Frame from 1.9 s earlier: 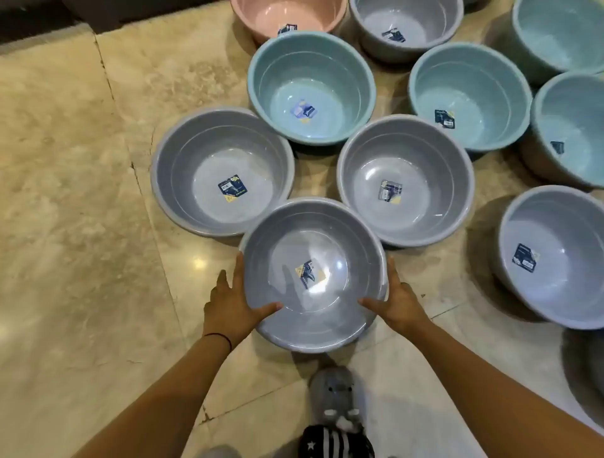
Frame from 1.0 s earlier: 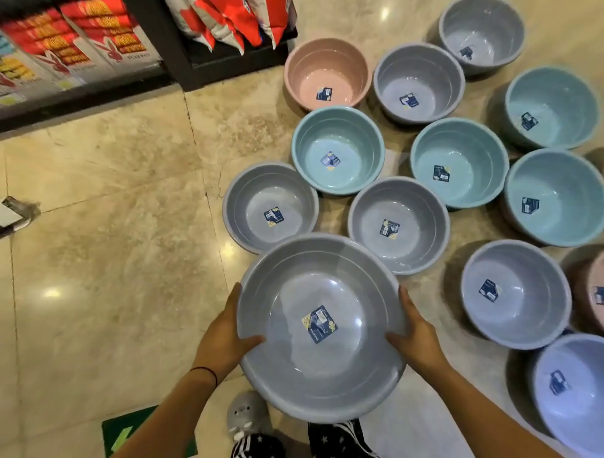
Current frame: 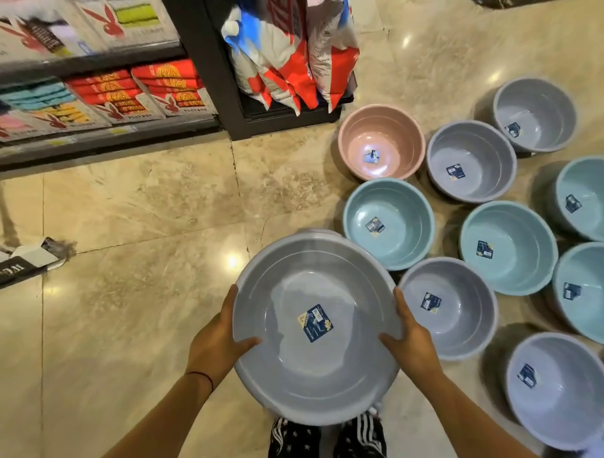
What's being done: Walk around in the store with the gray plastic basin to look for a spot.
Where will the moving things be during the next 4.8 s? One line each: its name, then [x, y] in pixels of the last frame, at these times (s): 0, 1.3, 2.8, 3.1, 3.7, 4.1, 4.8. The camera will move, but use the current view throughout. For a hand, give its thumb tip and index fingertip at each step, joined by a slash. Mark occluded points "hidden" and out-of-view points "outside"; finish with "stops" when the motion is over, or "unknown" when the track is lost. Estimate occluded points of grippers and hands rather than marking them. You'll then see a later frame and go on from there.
gray plastic basin: [317, 328] [313, 285] [301, 293] [328, 262] [371, 219] [383, 200] [390, 216]
left hand: [261, 334]/[229, 283] [280, 286]/[263, 259] [259, 290]/[237, 261] [287, 257]/[262, 229] [327, 201]/[321, 173] [352, 169]/[347, 152] [352, 200]/[352, 182]
right hand: [380, 333]/[400, 287] [346, 295]/[364, 272] [354, 298]/[369, 277] [385, 270]/[390, 250] [426, 244]/[435, 229] [427, 235]/[438, 232] [425, 245]/[431, 247]

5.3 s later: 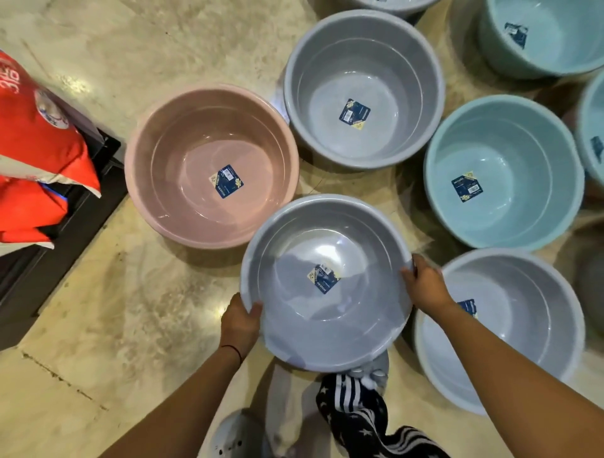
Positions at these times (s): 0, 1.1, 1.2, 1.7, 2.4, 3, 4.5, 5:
gray plastic basin: [327, 282] [370, 358] [373, 348] [278, 291] [193, 192] [200, 163] [211, 173] [264, 107]
left hand: [258, 301]/[252, 299] [189, 397]/[179, 386] [181, 389]/[167, 386] [74, 335]/[70, 345] [59, 201]/[63, 208] [123, 148]/[121, 169] [95, 141]/[94, 190] [111, 47]/[63, 91]
right hand: [406, 269]/[406, 265] [546, 322]/[529, 301] [556, 303]/[537, 287] [450, 217]/[454, 213] [310, 158]/[306, 166] [284, 157]/[287, 164] [324, 147]/[311, 182] [444, 95]/[421, 126]

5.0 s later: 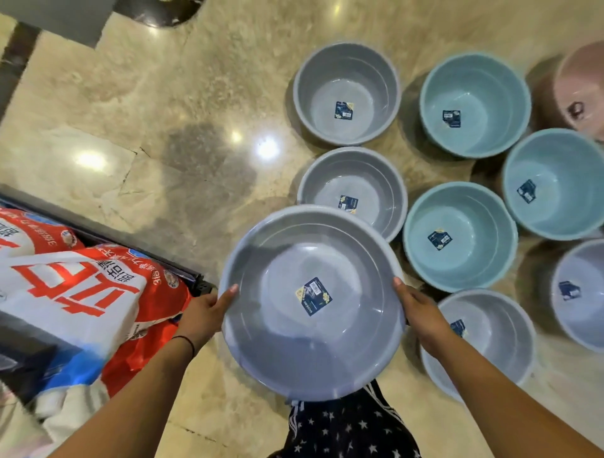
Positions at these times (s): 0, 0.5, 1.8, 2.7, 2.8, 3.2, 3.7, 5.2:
gray plastic basin: [312, 302] [368, 260] [357, 198] [350, 206] [349, 209] [354, 202] [392, 156] [353, 77]
left hand: [236, 286]/[227, 318] [283, 230]/[268, 269] [308, 194]/[300, 218] [311, 189]/[302, 207] [309, 189]/[300, 207] [302, 175]/[293, 195] [325, 121]/[312, 150] [305, 45]/[299, 69]
right hand: [394, 276]/[386, 288] [465, 229]/[444, 246] [412, 182]/[411, 202] [394, 177]/[394, 193] [395, 181]/[396, 196] [409, 168]/[407, 190] [463, 110]/[452, 138] [408, 56]/[405, 84]

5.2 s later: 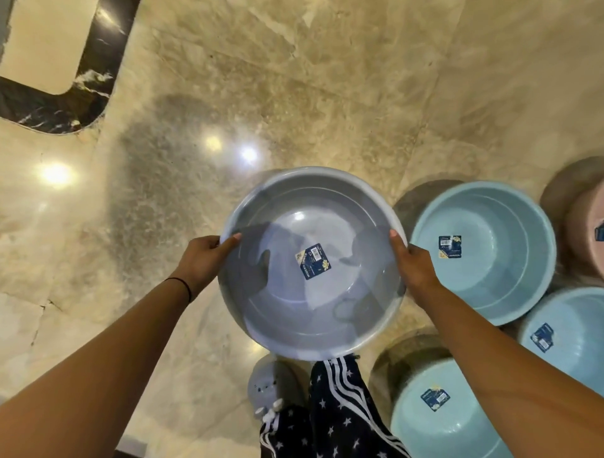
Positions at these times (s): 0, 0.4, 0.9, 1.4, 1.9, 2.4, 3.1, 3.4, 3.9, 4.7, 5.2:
gray plastic basin: [313, 263] [312, 244] [311, 244] [346, 287] [469, 291] [524, 318] [521, 269] [505, 276] [501, 263] [487, 254] [472, 260]
left hand: [238, 232]/[234, 256] [250, 217]/[224, 221] [255, 223]/[249, 238] [279, 221]/[261, 256] [434, 177]/[391, 210] [535, 203]/[467, 217] [558, 154]/[481, 160] [543, 174]/[474, 175] [533, 184]/[474, 183] [514, 183]/[476, 190] [505, 187]/[448, 198]
right hand: [392, 229]/[389, 246] [379, 233]/[384, 241] [379, 236]/[371, 239] [443, 284]/[415, 286] [596, 349]/[522, 337] outside/[556, 392] outside/[538, 366] [580, 378]/[516, 365] [552, 341]/[510, 334] [521, 316]/[489, 313] [528, 326]/[474, 315]

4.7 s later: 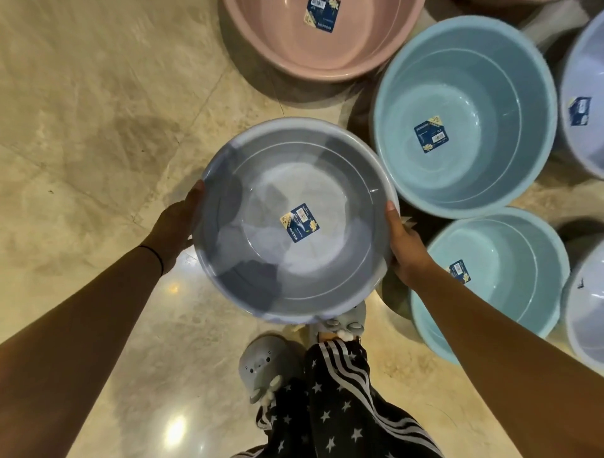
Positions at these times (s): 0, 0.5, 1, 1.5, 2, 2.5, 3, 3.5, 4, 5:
gray plastic basin: [296, 220] [289, 270] [286, 312] [342, 382] [489, 408] [596, 364] [562, 325] [510, 296] [520, 305] outside
left hand: [204, 181]/[214, 203] [198, 217]/[209, 263] [159, 232]/[178, 283] [190, 269]/[204, 319] [422, 289]/[382, 360] [585, 242]/[502, 289] [574, 235]/[489, 254] [488, 242]/[429, 247] [501, 249]/[446, 259] outside
right hand: [383, 203]/[373, 222] [387, 239]/[367, 254] [431, 276]/[388, 285] [569, 356]/[463, 334] outside/[547, 379] outside outside/[583, 344] [582, 317]/[542, 324] [603, 328]/[560, 319] outside

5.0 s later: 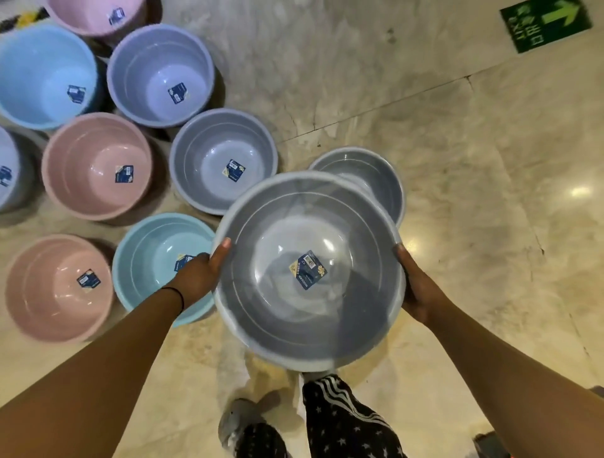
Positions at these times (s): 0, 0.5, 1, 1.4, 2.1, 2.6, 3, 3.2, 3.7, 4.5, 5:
gray plastic basin: [310, 271] [331, 266] [299, 213] [366, 204] [354, 196] [353, 201] [350, 211] [327, 205] [240, 238] [151, 233] [205, 126]
left hand: [227, 238]/[221, 276] [267, 219]/[247, 253] [236, 157]/[217, 199] [299, 178]/[288, 210] [308, 180]/[295, 202] [315, 184]/[306, 208] [286, 192]/[290, 222] [256, 185]/[263, 214] [154, 218]/[181, 256] [47, 248]/[104, 283] [123, 157]/[176, 194]
right hand: [392, 246]/[377, 250] [420, 255]/[396, 261] [386, 205]/[372, 234] [438, 174]/[423, 192] [407, 175]/[405, 193] [401, 175]/[393, 187] [398, 167]/[388, 181] [375, 154]/[365, 168] [285, 174]/[284, 194] [166, 150]/[181, 172] [198, 50]/[205, 79]

